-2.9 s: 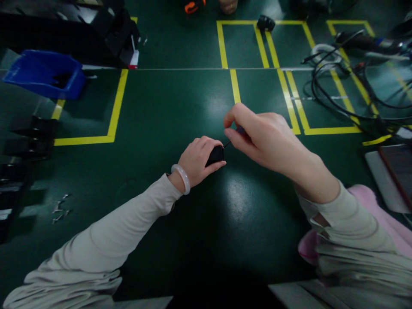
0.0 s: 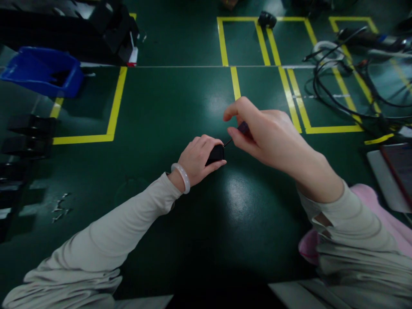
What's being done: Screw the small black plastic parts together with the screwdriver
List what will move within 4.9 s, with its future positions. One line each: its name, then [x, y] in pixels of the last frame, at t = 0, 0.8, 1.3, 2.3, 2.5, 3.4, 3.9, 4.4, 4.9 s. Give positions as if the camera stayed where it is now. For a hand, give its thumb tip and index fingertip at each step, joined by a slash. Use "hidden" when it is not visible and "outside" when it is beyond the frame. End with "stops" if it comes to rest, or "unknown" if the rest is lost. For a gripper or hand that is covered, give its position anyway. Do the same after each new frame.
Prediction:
small black plastic part: [216, 154] [216, 153] [215, 153] [214, 153] [213, 154] [205, 151] [209, 148] stops
dark-handled screwdriver: [238, 133] [238, 134] [237, 135] [239, 133] [237, 133] [248, 143] [252, 140] stops
left hand: [226, 161]/[222, 146] [226, 162]/[222, 146] [226, 161]/[221, 146] [223, 163]/[219, 146] [222, 164]/[217, 147] [215, 161]/[211, 145] [220, 160]/[213, 142] [223, 157]/[218, 141] [225, 157]/[216, 140]
right hand: [230, 130]/[224, 119] [231, 130]/[225, 124] [230, 131]/[226, 128] [232, 129]/[228, 127] [230, 129]/[228, 125] [250, 136]/[255, 143] [255, 131]/[260, 140] [255, 130]/[259, 139] [252, 131]/[256, 138]

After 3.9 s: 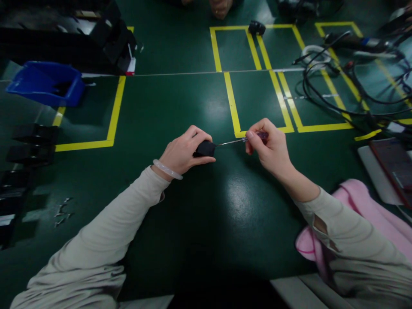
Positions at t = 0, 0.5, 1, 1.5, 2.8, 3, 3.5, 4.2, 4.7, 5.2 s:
right hand: [245, 131]/[251, 139] [245, 131]/[251, 139] [243, 131]/[248, 138] [243, 128]/[247, 139] [241, 131]/[247, 131] stops

